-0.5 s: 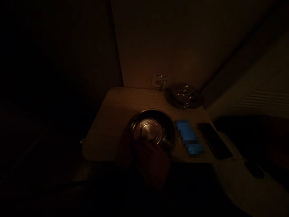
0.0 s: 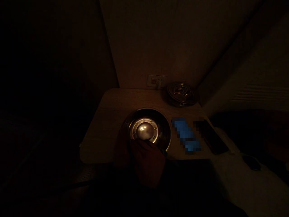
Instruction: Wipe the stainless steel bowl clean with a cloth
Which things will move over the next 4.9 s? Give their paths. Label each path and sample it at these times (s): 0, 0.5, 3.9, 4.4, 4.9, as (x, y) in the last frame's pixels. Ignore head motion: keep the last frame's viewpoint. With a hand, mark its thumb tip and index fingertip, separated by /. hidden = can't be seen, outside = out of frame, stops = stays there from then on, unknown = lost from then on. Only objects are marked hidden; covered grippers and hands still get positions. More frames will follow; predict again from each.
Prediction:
dark cloth: (137, 146) (148, 150) (136, 128) (146, 145) (138, 147)
right hand: (133, 154)/(129, 144) (149, 158)/(145, 149) (135, 133)/(133, 126) (145, 158)/(140, 154) (138, 159)/(133, 148)

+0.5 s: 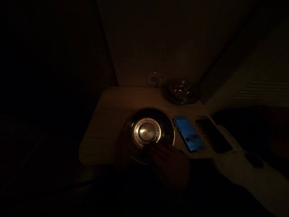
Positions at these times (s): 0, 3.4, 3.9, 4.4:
dark cloth: (149, 151) (136, 128) (147, 146) (139, 148)
left hand: (128, 135)/(127, 126) (127, 141)/(125, 133) stops
right hand: (151, 159)/(146, 150) (136, 134)/(133, 126) (146, 159)/(141, 155) (139, 160)/(134, 149)

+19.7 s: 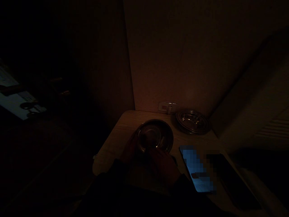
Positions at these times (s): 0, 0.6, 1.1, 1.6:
dark cloth: (151, 152) (150, 149) (151, 153) (143, 156)
right hand: (151, 160)/(146, 152) (153, 156)/(148, 149) (153, 160)/(146, 154) (144, 164)/(136, 156)

